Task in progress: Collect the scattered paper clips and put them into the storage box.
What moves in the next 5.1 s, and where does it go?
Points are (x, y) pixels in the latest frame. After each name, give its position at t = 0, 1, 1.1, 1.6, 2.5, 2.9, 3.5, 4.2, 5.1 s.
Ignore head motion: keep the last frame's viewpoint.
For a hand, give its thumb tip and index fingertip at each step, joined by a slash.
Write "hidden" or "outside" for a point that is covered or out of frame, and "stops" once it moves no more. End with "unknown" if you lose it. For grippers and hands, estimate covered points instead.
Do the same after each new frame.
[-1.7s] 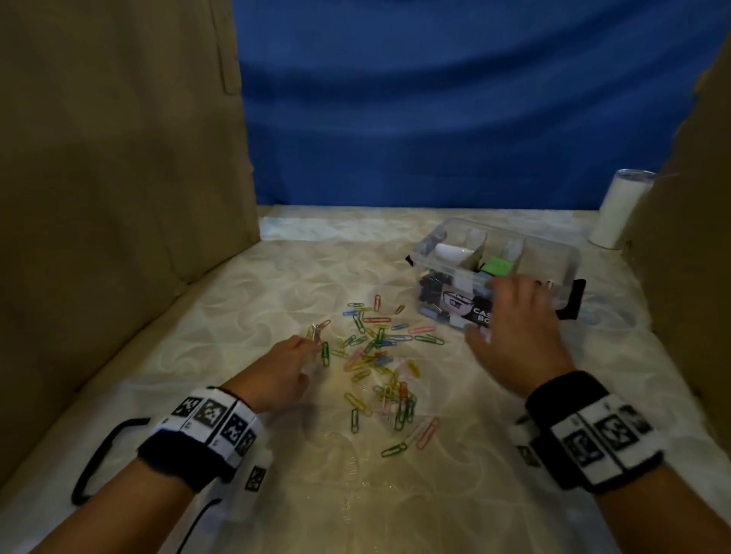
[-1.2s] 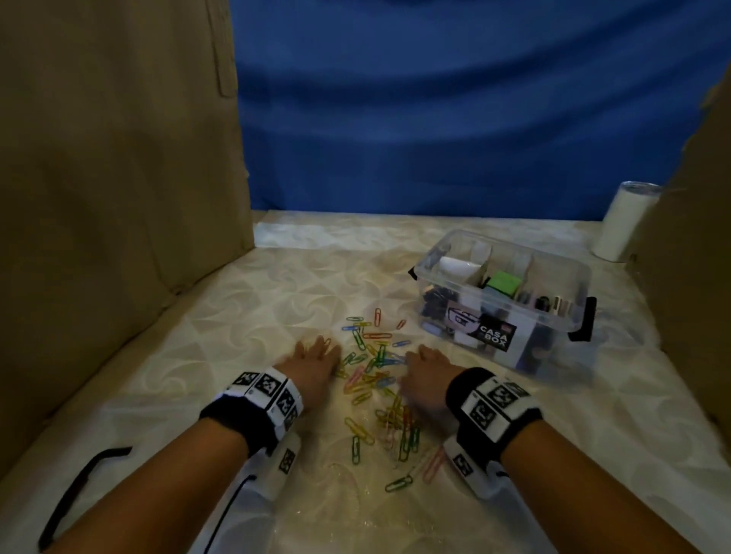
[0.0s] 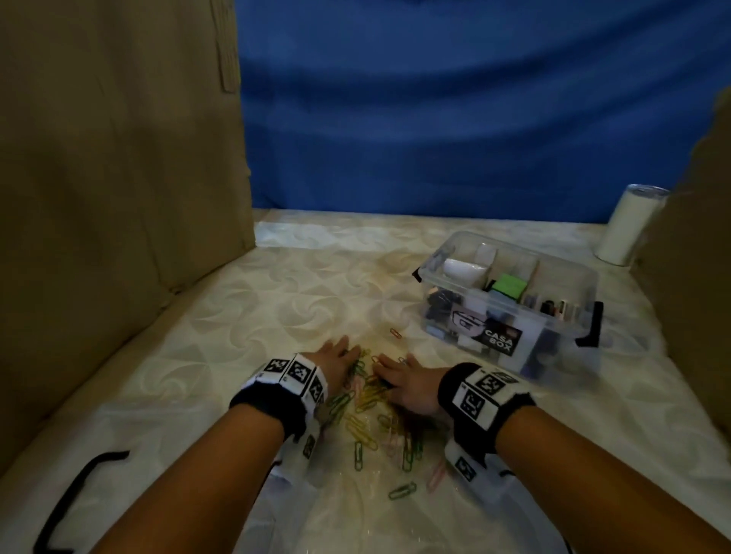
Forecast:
clear plastic storage box: (508, 304) (508, 304) (508, 304) (508, 304) (480, 331) (494, 300) (497, 303) (490, 340) (579, 168)
bunch of colored paper clips: (375, 406) (382, 472) (382, 472) (390, 485) (405, 492) stops
left hand: (342, 381)/(359, 345) (314, 423)/(325, 380) (321, 425)/(327, 383) (322, 505)/(354, 443) (330, 467)/(356, 419) (388, 413)/(399, 379) (434, 378)/(442, 357) (357, 465)/(400, 444) (394, 483)/(421, 436)
right hand: (384, 388)/(375, 360) (388, 358)/(391, 342) (389, 375)/(388, 356) (421, 413)/(408, 394) (520, 335)/(523, 330) (540, 266)/(545, 274) (542, 274)/(545, 280) (533, 346)/(562, 318) (684, 223)/(690, 195)

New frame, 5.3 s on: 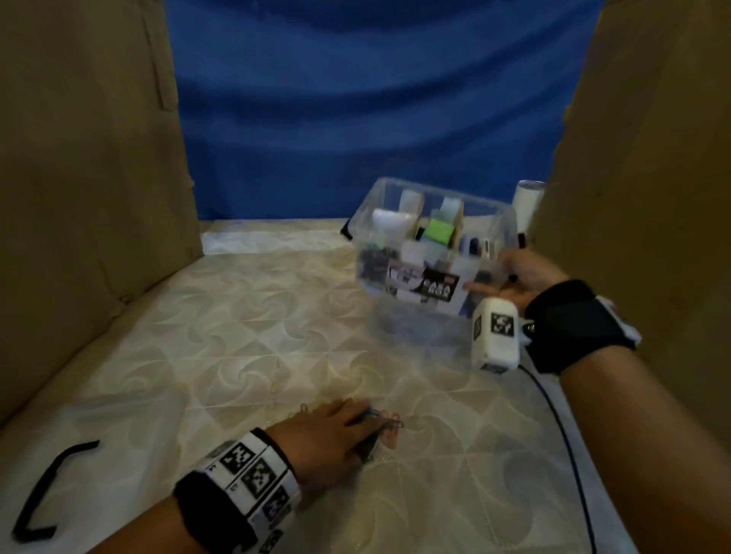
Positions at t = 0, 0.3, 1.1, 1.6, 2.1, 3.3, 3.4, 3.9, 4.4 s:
clear plastic storage box: (434, 249) (404, 310) (402, 322) stops
bunch of colored paper clips: (371, 432) (352, 434) (341, 436) (329, 428) (329, 426) (317, 434) stops
left hand: (362, 452)/(384, 414) (321, 448)/(337, 399) (310, 432)/(338, 403) (312, 460)/(308, 416) (293, 430)/(296, 425) (286, 413)/(288, 407) (283, 401)/(285, 396) (351, 249)/(344, 243) (351, 278)/(346, 272)
right hand: (490, 264)/(485, 248) (457, 325)/(457, 316) (349, 425)/(369, 421) (335, 457)/(346, 415) (366, 413)/(361, 413) (357, 257)/(367, 249) (376, 255)/(382, 256) (434, 302)/(451, 287) (434, 302)/(446, 298)

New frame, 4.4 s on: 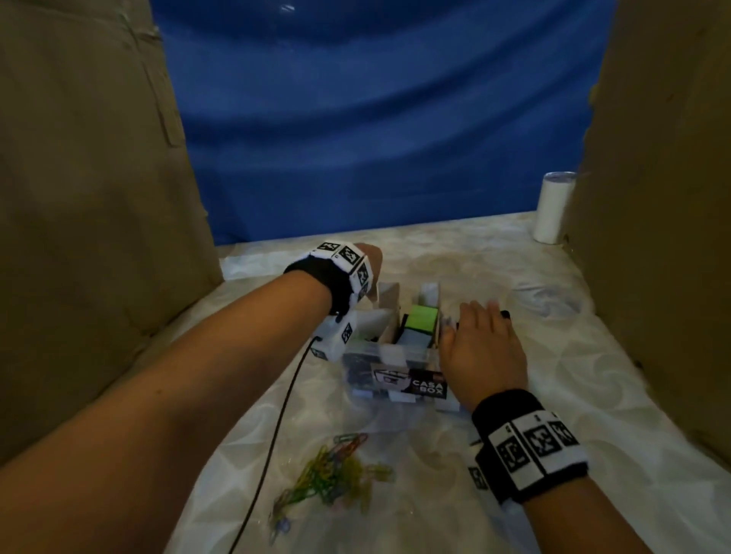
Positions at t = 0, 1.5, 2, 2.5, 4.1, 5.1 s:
left hand: (361, 301)/(356, 295) (314, 501)/(336, 449) (307, 475)/(313, 466) (299, 470)/(305, 461) (374, 305)/(372, 297) (298, 508)/(303, 482)
right hand: (449, 326)/(465, 318) (332, 506)/(350, 449) (357, 461)/(350, 461) (361, 306)/(357, 303) (476, 322)/(481, 312) (356, 534)/(363, 450)

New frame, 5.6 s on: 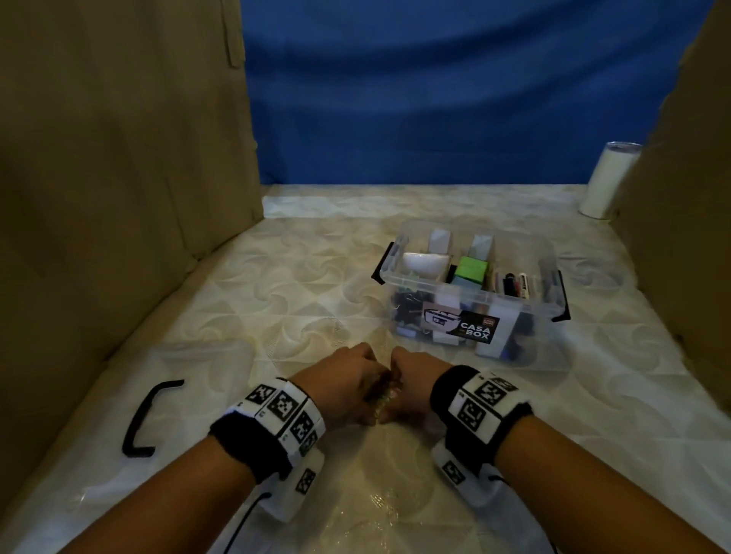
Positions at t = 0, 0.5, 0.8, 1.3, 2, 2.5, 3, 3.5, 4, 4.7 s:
bunch of colored paper clips: (385, 391) (376, 394) (386, 398) (415, 205) hidden hidden hidden hidden hidden hidden
left hand: (377, 418)/(386, 381) (377, 388)/(377, 389) (376, 400)/(377, 397) (403, 216)/(402, 212) (414, 233)/(415, 232) (358, 305)/(359, 305) (356, 416)/(354, 399) (357, 411)/(359, 400) (371, 399)/(376, 395) (377, 398)/(380, 393)
right hand: (376, 420)/(389, 375) (385, 386)/(381, 390) (400, 393)/(394, 402) (429, 207)/(427, 211) (443, 235)/(438, 234) (454, 252)/(442, 246) (389, 417)/(387, 386) (391, 405)/(392, 399) (396, 396)/(393, 397) (383, 369)/(386, 366)

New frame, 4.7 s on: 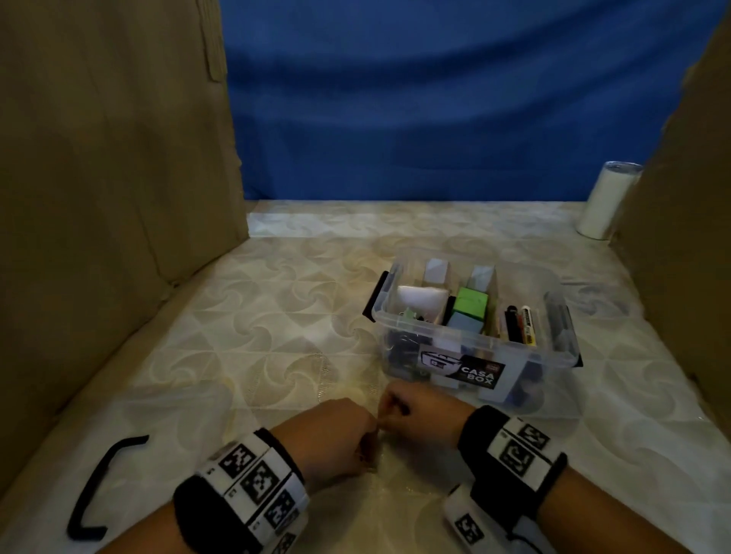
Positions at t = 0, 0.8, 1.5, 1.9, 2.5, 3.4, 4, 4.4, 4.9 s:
left hand: (369, 454)/(372, 447) (338, 444)/(340, 439) (321, 389)/(327, 390) (331, 396)/(335, 397) (328, 404)/(331, 405) (324, 410)/(327, 406) (395, 274)/(398, 270) (421, 277)/(419, 266) (268, 390)/(269, 359)
right hand: (375, 419)/(378, 416) (402, 364)/(401, 389) (422, 277)/(415, 281) (420, 315)/(422, 314) (421, 311)/(416, 302) (428, 282)/(441, 279) (509, 265)/(499, 263) (506, 312)/(527, 293) (450, 328)/(457, 285)

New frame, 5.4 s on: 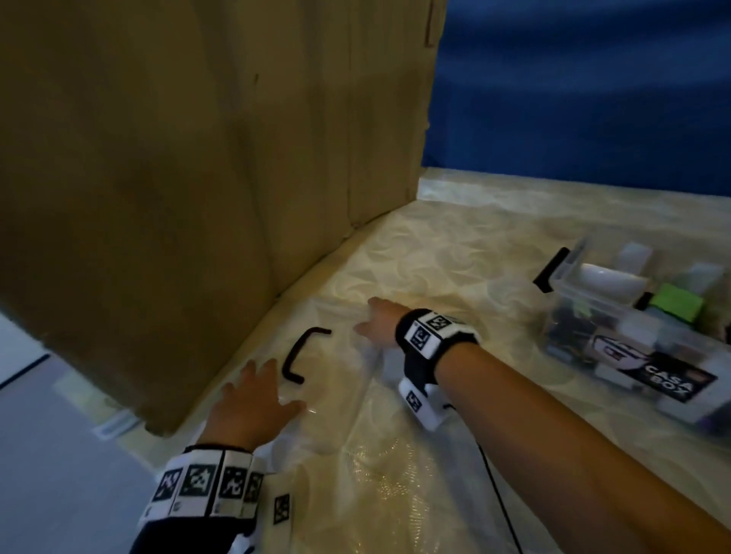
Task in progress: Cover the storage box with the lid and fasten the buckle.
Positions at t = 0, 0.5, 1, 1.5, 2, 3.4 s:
clear plastic storage box: (653, 334) (653, 334) (653, 334) (653, 334) (636, 328) (635, 321)
clear lid with black handle: (311, 368) (401, 310) (648, 236) (693, 288) (654, 278) (655, 273)
left hand: (307, 399)/(273, 358) (364, 346)/(337, 282) (542, 242)/(520, 191) (591, 249)/(603, 250) (561, 260)/(557, 258) (609, 276)/(562, 250)
right hand: (356, 323)/(373, 307) (465, 248)/(467, 251) outside outside outside (695, 267)/outside

